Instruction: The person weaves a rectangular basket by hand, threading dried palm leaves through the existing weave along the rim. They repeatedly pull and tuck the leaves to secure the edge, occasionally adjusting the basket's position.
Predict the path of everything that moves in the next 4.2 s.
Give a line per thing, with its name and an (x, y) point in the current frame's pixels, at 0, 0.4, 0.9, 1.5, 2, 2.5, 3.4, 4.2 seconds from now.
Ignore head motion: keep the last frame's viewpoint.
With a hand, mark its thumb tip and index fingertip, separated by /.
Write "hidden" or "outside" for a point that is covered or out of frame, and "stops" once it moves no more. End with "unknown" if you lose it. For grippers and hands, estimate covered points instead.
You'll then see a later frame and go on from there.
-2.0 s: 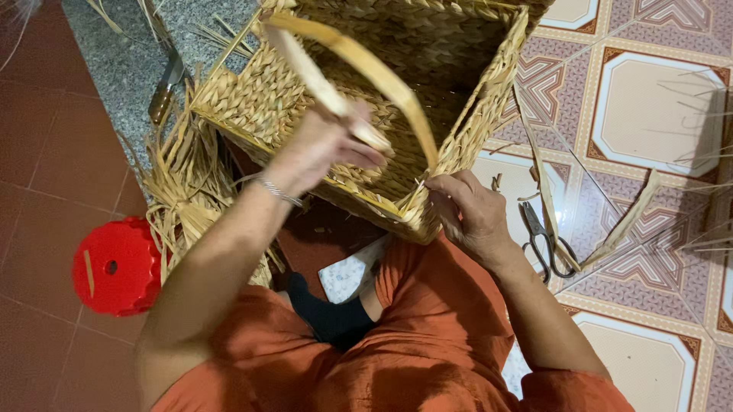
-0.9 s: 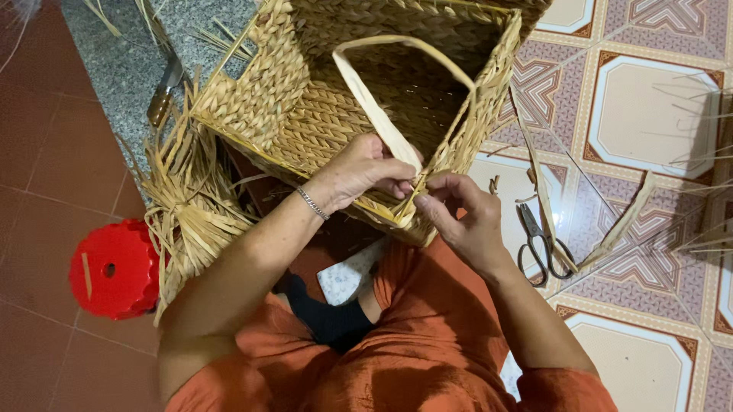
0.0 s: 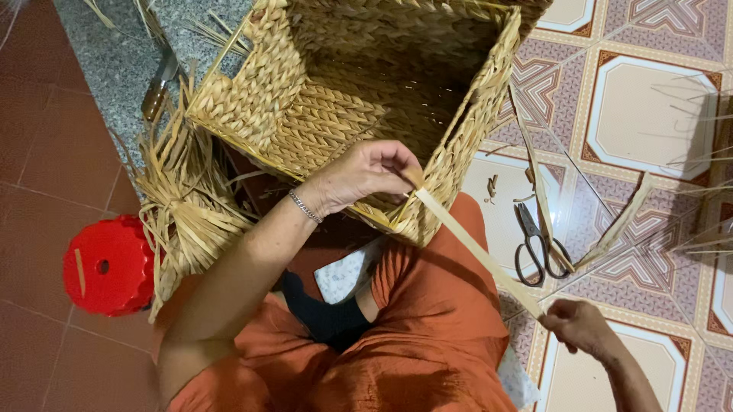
long dried palm leaf strip: (479, 254) (470, 260) (431, 212) (439, 223) (382, 278) (374, 219) (261, 116) (293, 67)
left hand: (409, 189)/(415, 176) (416, 188)/(411, 187) (412, 193)/(400, 187) (418, 192)/(408, 193) (409, 189)/(398, 206) (383, 164)/(390, 163) (165, 70)/(105, 41) (363, 139)/(371, 142)
right hand: (541, 318)/(547, 324) (514, 289)/(521, 272) (440, 223)/(439, 231) (446, 243)/(454, 257) (428, 239)/(415, 233) (411, 184)/(409, 184) (421, 212)/(420, 188) (401, 227)/(412, 202)

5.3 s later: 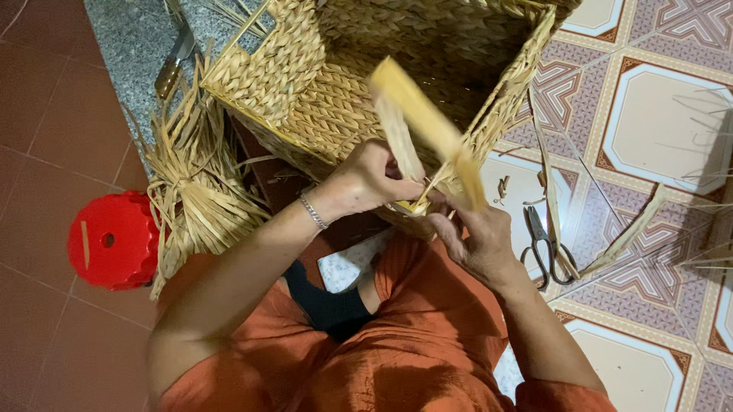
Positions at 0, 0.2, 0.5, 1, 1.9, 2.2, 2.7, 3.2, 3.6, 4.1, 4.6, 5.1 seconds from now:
rectangular woven basket: (376, 97) (375, 97) (377, 97) (375, 99) (376, 90) (384, 91) (389, 87) (387, 86) (387, 93) (392, 93) (386, 89) (386, 95)
long dried palm leaf strip: (389, 71) (372, 57) (366, 59) (378, 50) (480, 276) (474, 251) (442, 227) (450, 248) (424, 224) (276, 101) (282, 102) (281, 94)
left hand: (416, 191)/(415, 180) (418, 192)/(420, 178) (418, 194)/(418, 177) (423, 183)/(423, 180) (421, 208)/(421, 180) (430, 204)/(424, 200) (430, 202)/(422, 201) (437, 215)/(427, 192) (421, 188)/(411, 191) (235, 61)/(255, 70) (237, 53)/outside (223, 36)/(246, 56)
right hand: (428, 216)/(436, 193) (433, 208)/(437, 196) (427, 209)/(434, 199) (429, 202)/(428, 202) (534, 356)/(543, 355) (497, 283)/(496, 260) (443, 242)/(451, 256) (458, 271)/(448, 270) (438, 195)/(432, 176) (440, 195)/(435, 174) (414, 230)/(436, 203) (425, 216)/(431, 202)

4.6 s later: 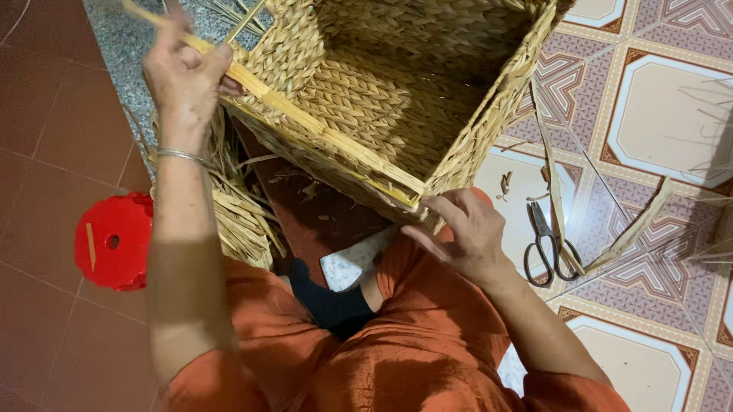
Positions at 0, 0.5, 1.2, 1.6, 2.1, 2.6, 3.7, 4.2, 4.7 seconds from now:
long dried palm leaf strip: (275, 101) (273, 93) (385, 32) (398, 114) (491, 190) (446, 52) (399, 47) (420, 114) (465, 274)
left hand: (228, 53)/outside (213, 36)/(237, 55) (405, 160)/(406, 149) (412, 190)/(414, 168) (428, 178)/(417, 189) (414, 193)/(412, 183) (412, 189)/(424, 164) (416, 196)/(418, 164) (409, 196)/(409, 186)
right hand: (409, 227)/(430, 200) (420, 213)/(425, 199) (418, 213)/(429, 195) (420, 215)/(430, 193) (422, 215)/(431, 192) (431, 205)/(433, 195) (425, 203)/(426, 201) (485, 259)/(495, 264) (518, 356)/(523, 360)

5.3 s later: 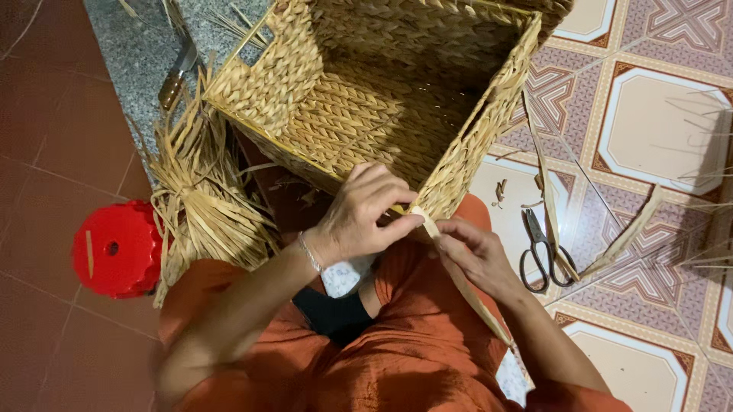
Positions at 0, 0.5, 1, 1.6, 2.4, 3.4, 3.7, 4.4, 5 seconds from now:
rectangular woven basket: (371, 101) (370, 96) (363, 94) (368, 88) (370, 140) (370, 192) (371, 193) (368, 192) (366, 187)
long dried palm leaf strip: (467, 288) (430, 235) (392, 268) (350, 239) (376, 142) (348, 39) (370, 46) outside outside
left hand: (417, 215)/(411, 200) (416, 206)/(411, 201) (410, 219)/(408, 186) (375, 182)/(364, 142) (428, 132)/(404, 170) outside (274, 9)/outside (497, 100)/(489, 93) (500, 127)/(503, 102)
right hand: (439, 242)/(433, 240) (430, 252)/(438, 262) (401, 317)/(400, 300) (403, 207)/(441, 158) (533, 154)/(543, 121) (509, 131)/(510, 122) (514, 132)/(516, 124) (509, 135)/(529, 135) (507, 138)/(522, 133)

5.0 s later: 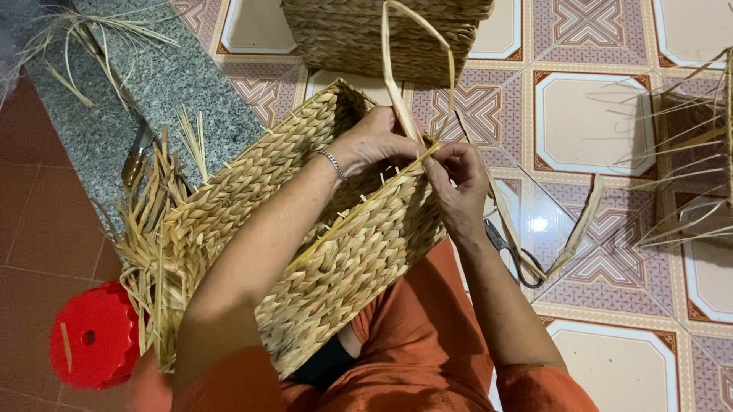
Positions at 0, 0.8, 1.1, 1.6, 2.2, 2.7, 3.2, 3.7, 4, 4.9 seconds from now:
long dried palm leaf strip: (395, 7) (394, 8) (390, 25) (432, 156) (441, 233) (456, 227) (449, 228) (419, 163) (360, 88) (313, 75)
left hand: (422, 153)/(422, 131) (421, 162)/(426, 132) (424, 162)/(421, 124) (427, 155)/(431, 125) (427, 156)/(432, 147) (423, 158)/(413, 163) (426, 160)/(422, 145) (410, 123)/(419, 123) (356, 86)/(372, 98) (270, 84)/(247, 24)
right hand: (428, 162)/(440, 155) (429, 156)/(431, 161) (439, 163)/(439, 173) (508, 281)/(504, 286) (467, 302)/(464, 268) (448, 201)/(452, 221) (444, 216)/(442, 230) (457, 160)/(449, 140) (437, 156)/(432, 133) (427, 162)/(435, 145)

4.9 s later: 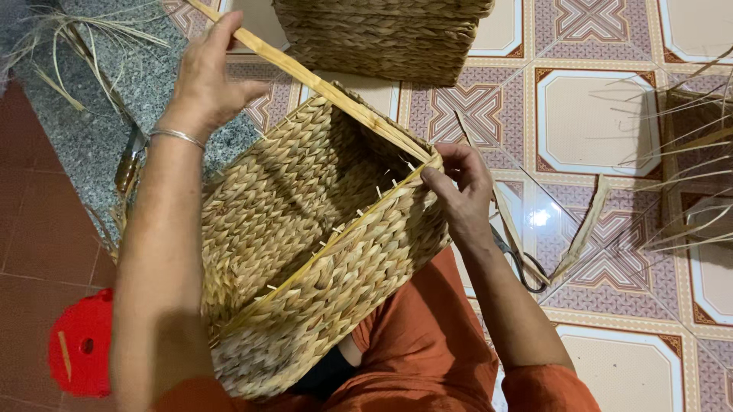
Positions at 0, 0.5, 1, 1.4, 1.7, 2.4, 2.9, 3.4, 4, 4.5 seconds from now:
long dried palm leaf strip: (309, 78) (355, 70) (362, 75) (354, 113) (375, 101) (349, 114) (420, 146) (434, 266) (436, 258) (425, 244)
left hand: (264, 88)/(239, 25) (369, 102)/(378, 103) (415, 152)/(418, 132) (411, 161)/(420, 142) (418, 173)/(423, 151) (414, 163)/(422, 146) (416, 179)/(420, 158) (418, 177)/(411, 165) (414, 182)/(405, 179) (414, 189)/(406, 174)
right hand: (428, 171)/(437, 153) (432, 173)/(440, 154) (429, 174)/(444, 156) (429, 172)/(442, 155) (428, 176)/(447, 167) (425, 176)/(434, 177) (457, 233)/(462, 235) (455, 388)/(453, 383) (430, 216)/(431, 232) (414, 231)/(429, 242)

